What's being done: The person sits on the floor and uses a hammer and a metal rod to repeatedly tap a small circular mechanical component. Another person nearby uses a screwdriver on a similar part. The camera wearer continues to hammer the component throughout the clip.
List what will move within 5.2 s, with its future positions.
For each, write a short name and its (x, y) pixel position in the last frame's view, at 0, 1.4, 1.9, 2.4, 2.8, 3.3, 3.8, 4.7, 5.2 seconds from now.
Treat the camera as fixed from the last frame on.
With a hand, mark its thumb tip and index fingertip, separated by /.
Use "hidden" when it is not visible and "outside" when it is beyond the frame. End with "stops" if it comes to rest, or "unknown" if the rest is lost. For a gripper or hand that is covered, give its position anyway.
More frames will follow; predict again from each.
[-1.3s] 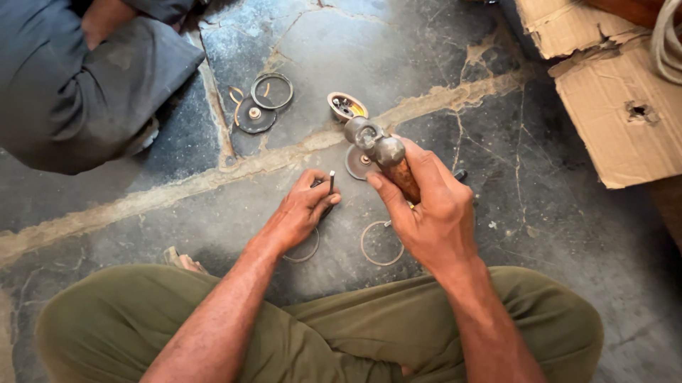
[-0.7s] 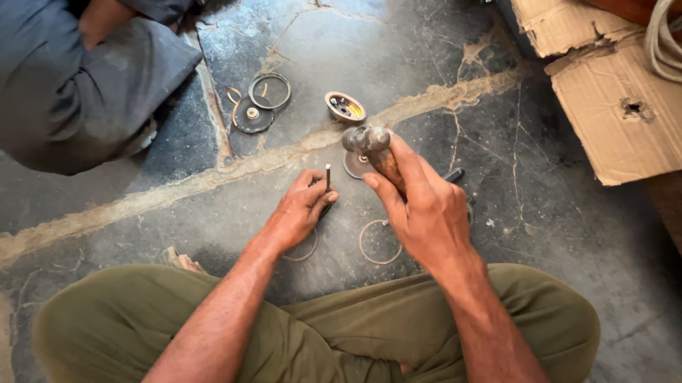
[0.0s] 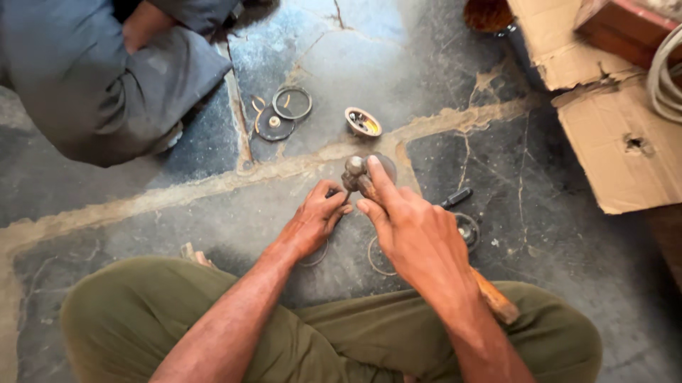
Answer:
ball-peen hammer with wooden handle: (370, 189) (446, 161) (382, 179) (365, 188) (479, 185) (393, 177) (401, 172) (377, 182) (364, 189)
thin dark metal rod: (346, 198) (333, 179) (339, 194) (341, 195) (343, 194) (325, 175) (332, 182) (334, 195) (336, 197)
left hand: (350, 210)/(346, 202) (341, 198)/(339, 195) (345, 208)/(340, 202) (345, 206)/(340, 200) (347, 209)/(343, 203) (336, 196)/(334, 197) (338, 202)/(335, 199) (340, 209)/(334, 205) (340, 209)/(335, 203)
right hand: (364, 200)/(377, 151) (432, 172)/(454, 149) (372, 196)/(393, 164) (362, 206)/(375, 177) (424, 178)/(452, 155) (384, 190)/(404, 156) (391, 185)/(410, 151) (368, 198)/(384, 158) (358, 202)/(373, 164)

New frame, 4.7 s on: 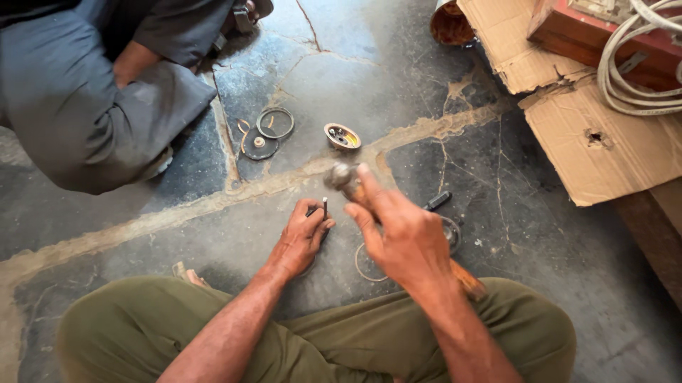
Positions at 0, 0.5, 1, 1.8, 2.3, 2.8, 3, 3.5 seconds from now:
ball-peen hammer with wooden handle: (359, 194) (348, 201) (353, 198) (373, 179) (370, 180) (361, 211) (392, 208) (353, 212)
thin dark metal rod: (325, 210) (327, 211) (330, 210) (317, 198) (319, 208) (324, 212) (330, 213) (338, 216)
right hand: (352, 210)/(363, 170) (343, 214)/(355, 176) (345, 213)/(357, 178) (366, 194)/(382, 156) (363, 195)/(378, 156) (352, 234)/(362, 194) (379, 232)/(411, 180) (355, 242)/(363, 196)

